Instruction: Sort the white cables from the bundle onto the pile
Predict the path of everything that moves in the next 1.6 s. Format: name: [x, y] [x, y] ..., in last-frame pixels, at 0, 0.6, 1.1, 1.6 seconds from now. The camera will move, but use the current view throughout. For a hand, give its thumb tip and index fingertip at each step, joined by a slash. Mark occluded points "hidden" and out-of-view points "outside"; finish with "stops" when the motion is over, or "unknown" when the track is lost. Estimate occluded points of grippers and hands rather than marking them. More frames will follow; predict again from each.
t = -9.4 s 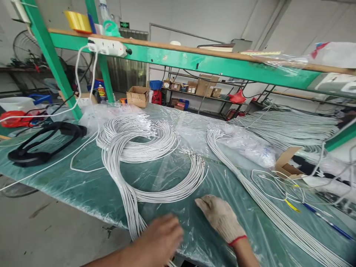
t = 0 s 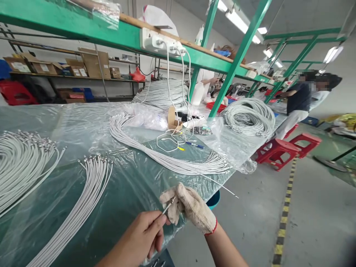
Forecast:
left hand: [168, 213]/[167, 237] [176, 211]/[170, 232] unknown
right hand: [180, 183]/[160, 198] [173, 198]/[173, 212] unknown

